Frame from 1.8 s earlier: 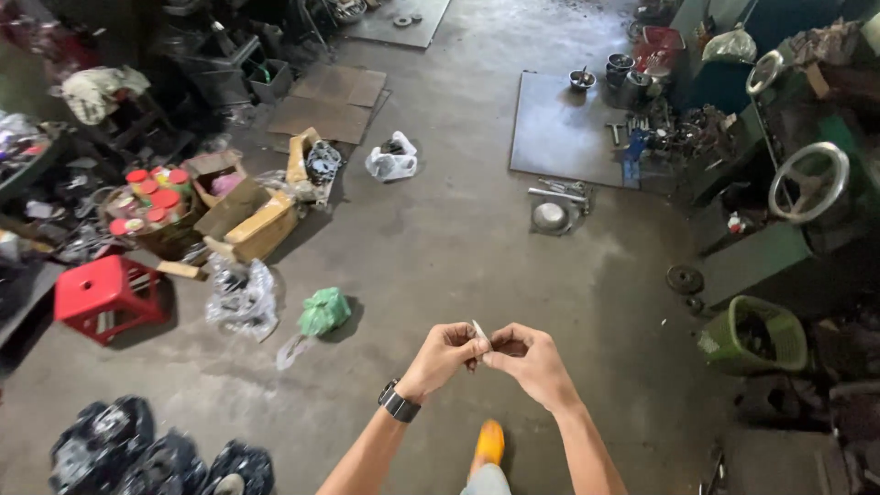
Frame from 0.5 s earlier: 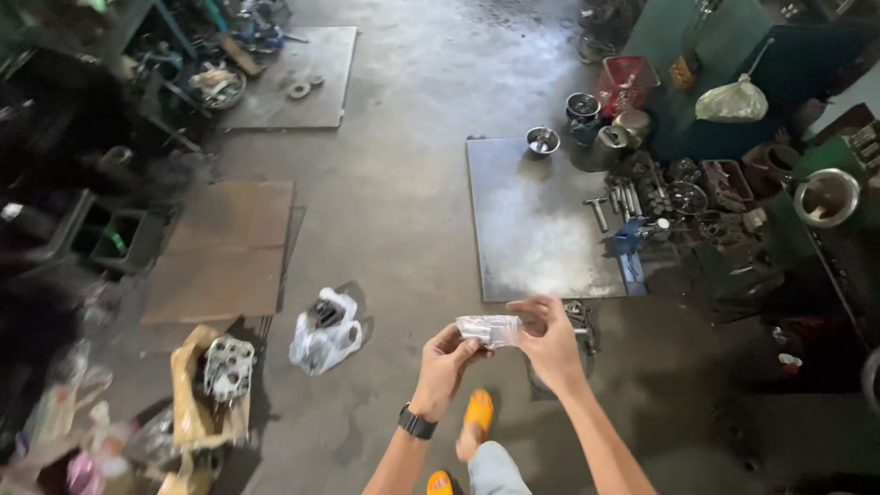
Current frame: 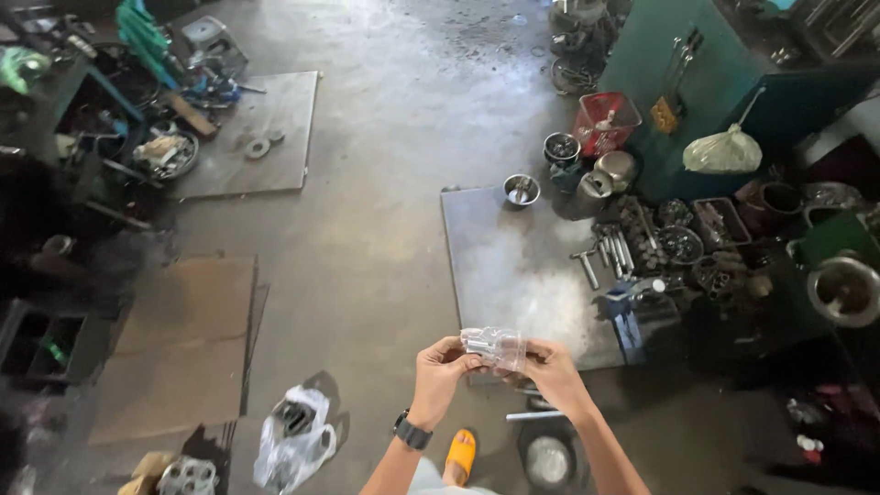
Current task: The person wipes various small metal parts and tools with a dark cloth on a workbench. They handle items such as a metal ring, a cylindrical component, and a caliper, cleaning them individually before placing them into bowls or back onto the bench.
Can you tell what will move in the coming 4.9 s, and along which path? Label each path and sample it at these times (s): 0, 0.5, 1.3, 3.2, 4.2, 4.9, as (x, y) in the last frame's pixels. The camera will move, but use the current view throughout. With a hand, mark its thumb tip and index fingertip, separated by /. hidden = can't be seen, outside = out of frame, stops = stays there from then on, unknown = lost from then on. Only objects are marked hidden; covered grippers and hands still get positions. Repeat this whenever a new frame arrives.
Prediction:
small clear plastic packet: (494, 348) (553, 214) (620, 204) hidden hidden hidden
dark metal connecting rod: (595, 186) (595, 186) (595, 186) (591, 196) (566, 235) (566, 237)
left hand: (476, 356)/(476, 342) (534, 210)/(540, 206) (607, 190)/(607, 187) (579, 200)/(590, 192) (567, 228)/(573, 236) (567, 231)/(573, 239)
right hand: (506, 358)/(496, 348) (558, 223)/(554, 224) (617, 216)/(615, 213) (565, 280)/(559, 288) (628, 254)/(636, 256) (624, 264)/(631, 266)

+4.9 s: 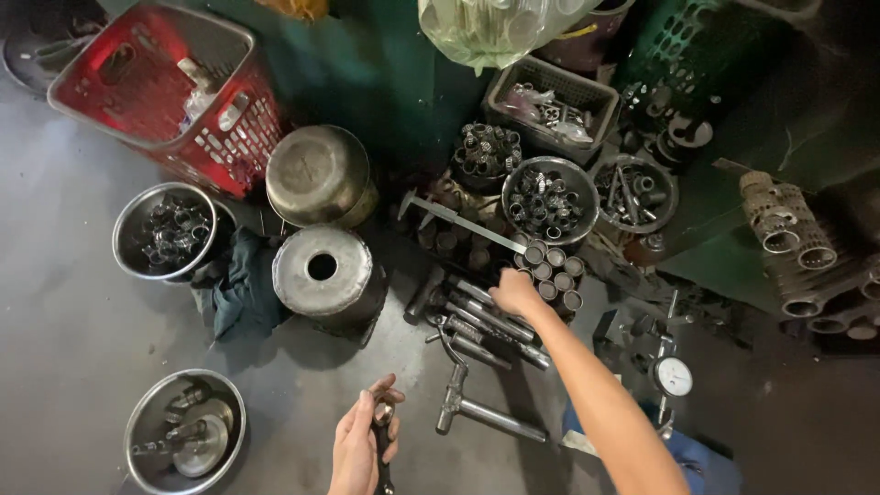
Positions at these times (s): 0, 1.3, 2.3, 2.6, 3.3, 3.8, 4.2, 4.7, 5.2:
dark metal connecting rod: (382, 447) (390, 447) (375, 435) (372, 432) (375, 415) (386, 419) (390, 415) (392, 417) (377, 423)
needle roller bearing cage: (384, 411) (389, 415) (360, 389) (366, 386) (400, 395) (388, 390) (375, 404) (374, 404) (417, 371)
short steel cylindrical pin: hidden hidden (449, 364) (446, 358) (418, 388) (403, 388) (393, 401) (392, 401) (432, 372)
left hand: (364, 391)/(392, 379) (370, 394)/(398, 383) (352, 397)/(358, 375) (363, 404)/(364, 375) (389, 410)/(390, 388) (342, 399)/(364, 361) (351, 409)/(361, 365) (355, 411)/(358, 370) (334, 392)/(349, 372)
right hand: (494, 286)/(502, 274) (506, 290)/(508, 287) (454, 347)/(444, 358) (461, 360)/(441, 347) (419, 406)/(410, 379) (402, 404)/(398, 376) (392, 416)/(391, 386) (391, 415)/(390, 389) (421, 390)/(415, 363)

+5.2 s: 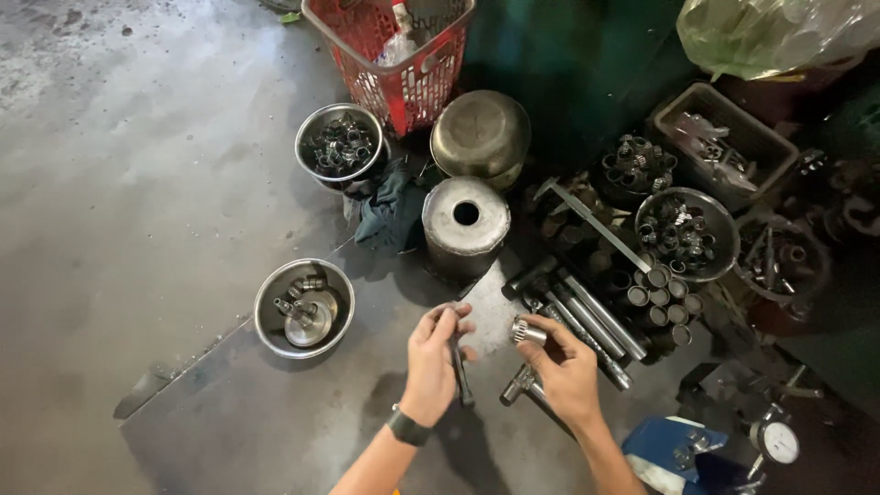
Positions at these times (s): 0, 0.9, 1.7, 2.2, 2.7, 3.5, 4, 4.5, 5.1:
dark metal connecting rod: (458, 364) (484, 360) (464, 363) (476, 366) (481, 377) (482, 373) (478, 377) (478, 395) (470, 396)
needle roller bearing cage: (520, 330) (493, 340) (491, 339) (500, 344) (505, 345) (506, 352) (505, 352) hidden hidden
short steel cylindrical pin: (533, 336) (507, 346) (508, 346) (529, 357) (551, 372) (543, 374) (534, 368) (576, 313) hidden
left hand: (447, 316)/(461, 307) (479, 340)/(486, 307) (458, 324)/(475, 313) (489, 337)/(493, 328) (497, 347)/(502, 336) (495, 349)/(500, 339) (494, 349)/(500, 339) (492, 349)/(499, 345) (476, 351)/(487, 349)
right hand: (519, 347)/(520, 323) (500, 356)/(508, 331) (499, 355)/(504, 332) (519, 356)/(517, 342) (525, 376)/(540, 338) (531, 370)/(531, 354) (522, 377)/(529, 340) (582, 321)/(579, 320) (658, 292)/(667, 299)

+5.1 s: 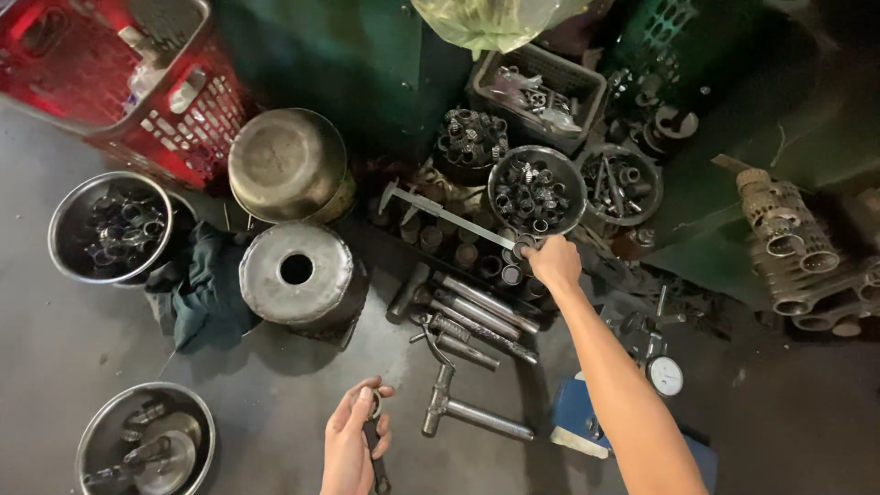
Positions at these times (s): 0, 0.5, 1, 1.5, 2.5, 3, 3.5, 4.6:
dark metal connecting rod: (374, 443) (376, 443) (377, 441) (371, 430) (369, 431) (367, 430) (364, 427) (364, 437)
right hand: (526, 247)/(537, 248) (499, 260)/(510, 266) (491, 267)/(511, 263) (545, 260)/(548, 258) (549, 272)/(536, 258) (550, 286)/(558, 288) (550, 283)/(536, 260) (389, 408)/(393, 394)

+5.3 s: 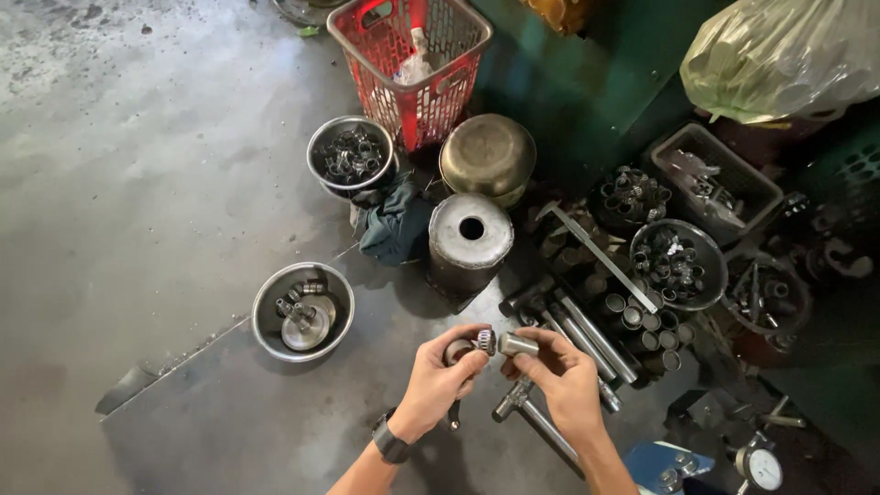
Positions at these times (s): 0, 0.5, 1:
dark metal connecting rod: (457, 381) (466, 384) (480, 370)
needle roller bearing cage: (485, 341) (503, 344) (487, 348)
short steel cylindrical pin: (518, 345) (518, 347) (501, 354)
left hand: (482, 354)/(489, 332) (458, 329)/(487, 328) (474, 339)/(483, 313)
right hand: (522, 356)/(519, 334) (515, 359)/(511, 336) (494, 364)/(501, 342)

